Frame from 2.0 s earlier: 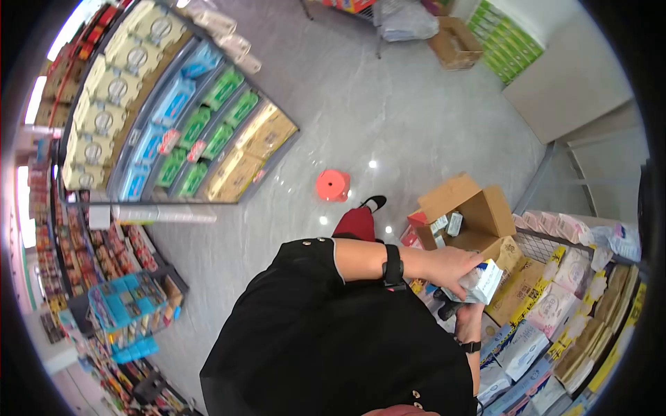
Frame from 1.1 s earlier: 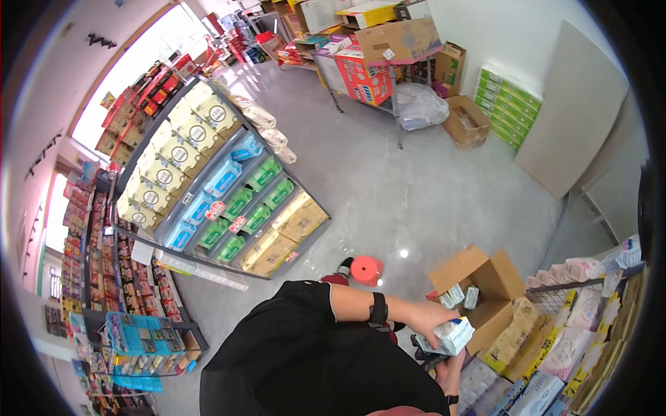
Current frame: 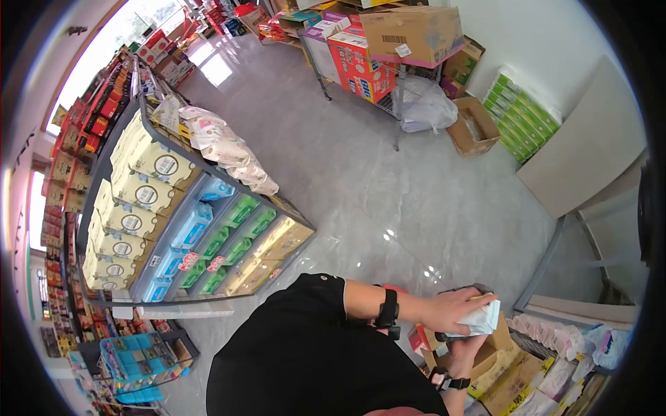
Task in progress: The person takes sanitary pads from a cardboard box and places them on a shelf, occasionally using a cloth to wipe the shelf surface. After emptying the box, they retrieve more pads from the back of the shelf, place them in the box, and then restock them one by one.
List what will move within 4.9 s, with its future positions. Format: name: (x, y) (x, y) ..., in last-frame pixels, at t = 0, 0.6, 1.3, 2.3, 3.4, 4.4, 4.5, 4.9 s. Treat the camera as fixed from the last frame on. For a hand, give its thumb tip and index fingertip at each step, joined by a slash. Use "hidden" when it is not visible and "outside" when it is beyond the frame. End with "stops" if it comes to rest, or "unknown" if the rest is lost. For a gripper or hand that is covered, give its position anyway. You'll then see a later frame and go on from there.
gray checked cloth: (468, 296) (469, 332) (492, 375) hidden outside (241, 389) (266, 404) outside
white, blue and yellow sanitary pad pack: (478, 317) (476, 300) (403, 407) hidden hidden (241, 382) (258, 395) outside
left hand: (464, 331)/(491, 295) (461, 321)/(467, 287) outside/(413, 390) (222, 362)/(208, 343) (237, 383)/(219, 371) (248, 392)/(248, 379) (260, 402)/(264, 391) outside
right hand: (491, 316)/(480, 301) (493, 326)/(490, 313) (517, 377)/(518, 360) outside outside (244, 391)/(239, 382) (269, 406)/(273, 398) outside

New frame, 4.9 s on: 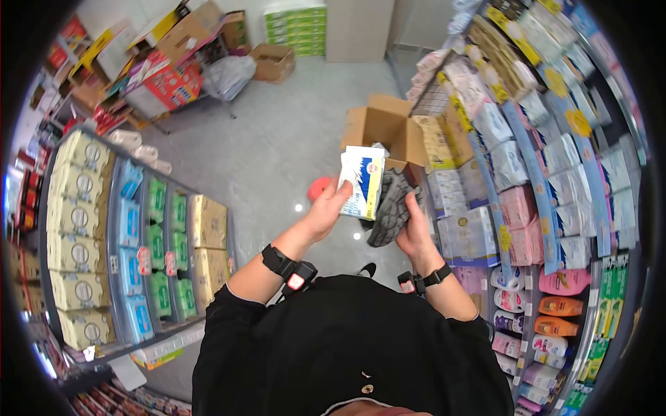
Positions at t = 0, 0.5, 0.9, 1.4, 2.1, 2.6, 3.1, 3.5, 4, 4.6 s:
gray checked cloth: (390, 208) (484, 187) (503, 152) (502, 135) (506, 147) (514, 145) (519, 147) (514, 199) (513, 226) (515, 233)
white, blue and yellow sanitary pad pack: (361, 182) (467, 164) (477, 128) (488, 112) (503, 125) (503, 126) (502, 121) (598, 98) (605, 116) (603, 116)
left hand: (350, 183)/(357, 175) (471, 168)/(464, 158) (463, 111)/(482, 126) (480, 98)/(493, 114) (494, 132)/(503, 124) (504, 115)/(504, 113) (497, 116)/(506, 112) (584, 94)/(599, 88) (599, 104)/(610, 106) (597, 107)/(606, 121)
right hand: (407, 192)/(389, 186) (477, 187)/(488, 171) (509, 154)/(514, 150) (497, 133)/(511, 132) (514, 139)/(507, 136) (509, 141)/(509, 136) (511, 152)/(523, 140) (510, 198)/(523, 193) (511, 225)/(519, 222) (513, 232)/(521, 230)

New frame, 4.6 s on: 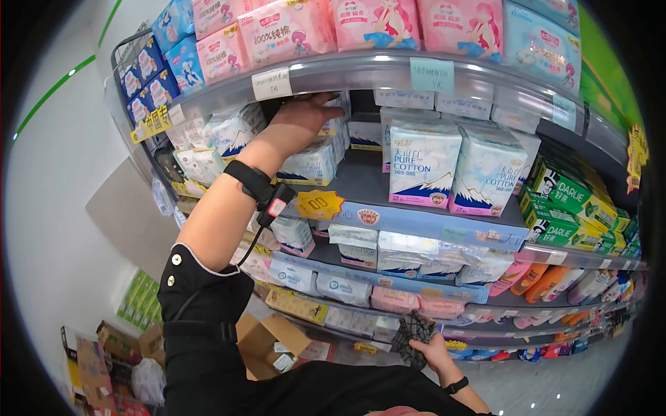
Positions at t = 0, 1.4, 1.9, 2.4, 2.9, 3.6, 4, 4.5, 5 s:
gray checked cloth: (413, 337) (418, 352) (363, 360) (360, 376) (379, 381) (335, 366) (221, 333) (238, 328) (286, 341)
white, blue and yellow sanitary pad pack: (331, 116) hidden hidden hidden hidden hidden hidden hidden (301, 124)
white, blue and yellow sanitary pad pack: (281, 347) (281, 347) (281, 347) (281, 347) (279, 344) (264, 345) (236, 344) (252, 325) (299, 364)
left hand: (314, 124)/(341, 114) (331, 160)/(352, 148) (220, 368)/(220, 365) (256, 358)/(257, 357) (282, 347)/(281, 344) (259, 343)/(259, 345) (229, 335)/(238, 332) (246, 324)/(258, 320) (304, 354)/(301, 333)
right hand: (409, 343)/(416, 320) (414, 355)/(419, 336) (361, 364)/(356, 347) (356, 381)/(356, 368) (376, 384)/(378, 379) (333, 368)/(335, 357) (231, 349)/(221, 327) (241, 339)/(241, 318) (293, 347)/(283, 325)

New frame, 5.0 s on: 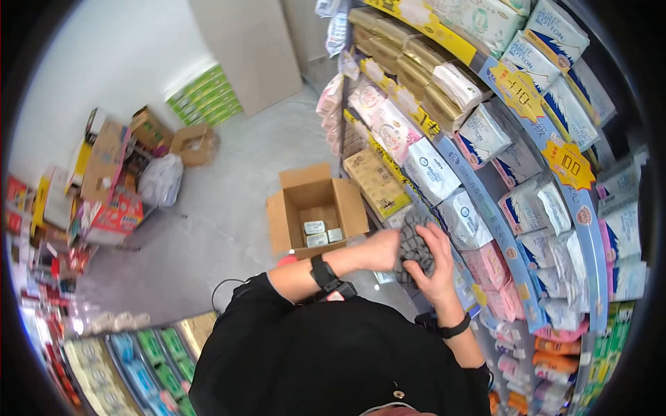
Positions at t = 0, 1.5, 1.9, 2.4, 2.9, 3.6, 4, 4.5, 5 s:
gray checked cloth: (414, 248) (252, 38) (383, 290) (383, 266) (420, 276) (403, 265) (447, 291) (449, 306) (444, 306)
white, blue and yellow sanitary pad pack: (387, 270) (217, 294) (222, 285) (380, 237) (375, 252) (380, 233) (427, 236) hidden hidden
left hand: (413, 270)/(417, 241) (220, 296)/(205, 283) (220, 282)/(213, 276) (370, 238)/(368, 231) (378, 241)/(389, 234) (384, 239)/(399, 237) (419, 247)/(433, 251) (432, 261)/(435, 262) (438, 267)/(439, 266)
right hand: (416, 258)/(427, 229) (276, 60)/(263, 46) (382, 291)/(379, 284) (376, 272)/(404, 242) (409, 290)/(434, 260) (386, 288)/(411, 260) (416, 309)/(453, 289) (441, 301)/(469, 288) (445, 300)/(470, 286)

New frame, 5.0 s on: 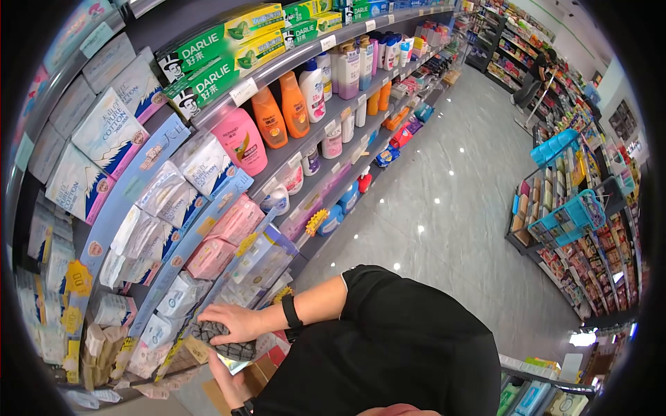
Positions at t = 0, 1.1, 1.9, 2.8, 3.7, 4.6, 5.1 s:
gray checked cloth: (224, 338) (242, 296) (232, 310) (214, 367) (222, 291) (235, 305) (237, 296)
white, blue and yellow sanitary pad pack: hidden (206, 315) (228, 331) (187, 352) (161, 313) (39, 241) (40, 244)
left hand: (204, 342)/(211, 329) (220, 322)/(177, 313) (240, 334)/(212, 320) (187, 369)/(185, 358) (160, 339)/(147, 320) unknown
right hand: (215, 343)/(200, 319) (218, 291)/(213, 296) (232, 319)/(220, 296) (239, 368)/(216, 373) (219, 291)/(200, 284) (239, 313)/(220, 303) (240, 302)/(224, 288)

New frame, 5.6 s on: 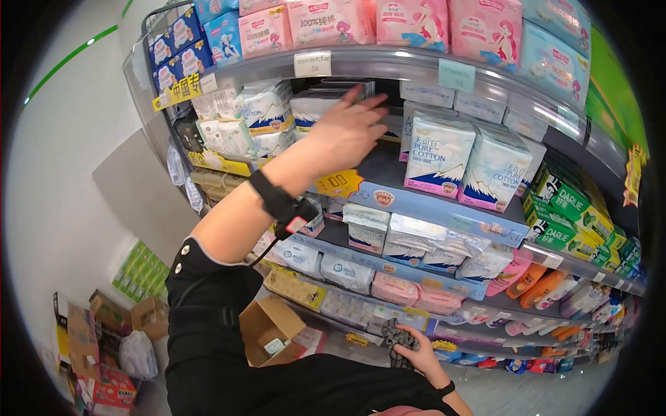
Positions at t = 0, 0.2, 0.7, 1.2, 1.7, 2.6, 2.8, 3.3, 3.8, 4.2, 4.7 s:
gray checked cloth: (400, 342) (399, 342) (425, 354) (391, 360) (368, 377) (359, 373) (365, 381) (347, 363) (302, 319) (321, 334) (306, 317)
white, blue and yellow sanitary pad pack: hidden hidden hidden (288, 341) (288, 341) (295, 343) (295, 342) (253, 324) (304, 340) (311, 308) (295, 319)
left hand: (369, 141)/(384, 128) (382, 137)/(378, 130) (393, 169)/(405, 141) (246, 343)/(241, 342) (260, 333)/(258, 334) (292, 339)/(294, 339) (291, 337)/(295, 339) (253, 327)/(256, 328) (295, 330)/(306, 322) (302, 313)/(325, 310) (297, 308)/(308, 301)
right hand: (394, 348)/(398, 329) (396, 349)/(399, 330) (419, 357)/(422, 340) (388, 362)/(385, 348) (364, 372)/(369, 365) (357, 372)/(361, 366) (363, 381)/(368, 375) (346, 362)/(349, 353) (300, 326)/(297, 305) (325, 357)/(317, 337) (304, 319)/(304, 296)

